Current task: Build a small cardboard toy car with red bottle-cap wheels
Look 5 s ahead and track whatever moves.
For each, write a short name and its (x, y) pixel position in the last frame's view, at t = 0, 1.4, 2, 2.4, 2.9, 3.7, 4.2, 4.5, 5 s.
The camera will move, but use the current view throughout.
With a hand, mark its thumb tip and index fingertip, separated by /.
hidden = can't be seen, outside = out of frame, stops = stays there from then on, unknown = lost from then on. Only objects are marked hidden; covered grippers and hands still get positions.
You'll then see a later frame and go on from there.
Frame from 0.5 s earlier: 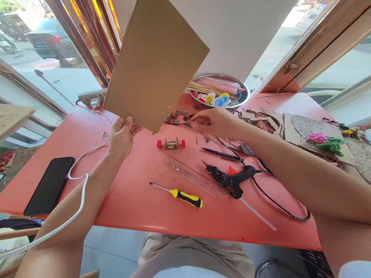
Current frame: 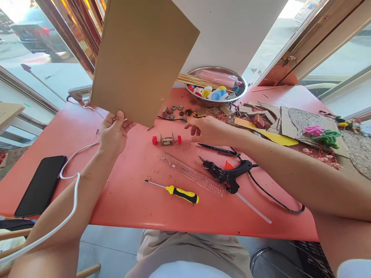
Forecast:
brown cardboard sheet: (141, 58) (143, 64) (142, 63) (143, 63) (150, 63) (166, 71) (177, 41) (171, 32) (140, 37)
left hand: (125, 105)/(116, 113) (125, 106)/(116, 114) (123, 108)/(115, 113) (123, 106)/(115, 114) (127, 109)/(119, 114) (137, 109)/(129, 117) (146, 111)/(138, 119) (136, 110)/(130, 113) (138, 115)/(128, 115)
right hand: (189, 139)/(182, 129) (189, 148)/(182, 149) (187, 149)/(181, 152) (193, 151)/(188, 154) (220, 123)/(223, 131) (215, 130)/(210, 136) (172, 116)/(169, 119) (181, 107)/(180, 110) (179, 114)/(181, 115)

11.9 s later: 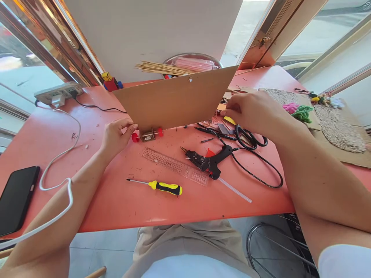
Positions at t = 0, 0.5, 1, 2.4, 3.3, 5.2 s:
brown cardboard sheet: (175, 100) (174, 101) (180, 99) (186, 98) (186, 97) (235, 53)
cardboard axle assembly with red wheels: (147, 135) (147, 135) (147, 135) (147, 135) (147, 135) (122, 133)
black pen: (208, 132) (204, 127) (210, 120) (170, 131) (170, 129) (305, 79)
left hand: (133, 124)/(137, 129) (134, 124)/(138, 129) (136, 125)/(137, 131) (138, 124)/(138, 132) (138, 125)/(137, 132) (119, 137)/(112, 131)
right hand: (221, 112)/(222, 117) (208, 130)/(203, 131) (205, 117)/(203, 113) (158, 131)/(161, 129) (157, 129)/(158, 128) (272, 74)/(266, 75)

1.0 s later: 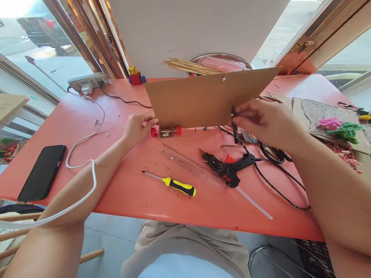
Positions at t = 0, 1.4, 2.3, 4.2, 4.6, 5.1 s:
brown cardboard sheet: (204, 99) (212, 98) (212, 97) (278, 54) (270, 58) (278, 52)
cardboard axle assembly with red wheels: (166, 132) (166, 132) (166, 132) (141, 126) (134, 119) (135, 120)
black pen: (234, 124) (192, 130) (191, 128) (368, 91) outside outside
left hand: (155, 120)/(155, 125) (158, 119)/(156, 127) (158, 119)/(155, 127) (137, 129)/(132, 123) (133, 121)/(123, 113) (202, 163)/(208, 165)
right hand: (229, 120)/(228, 116) (179, 128)/(182, 127) (178, 126)/(179, 126) (322, 80)/(311, 82) (326, 77)/(314, 74) (354, 57)/(340, 62)

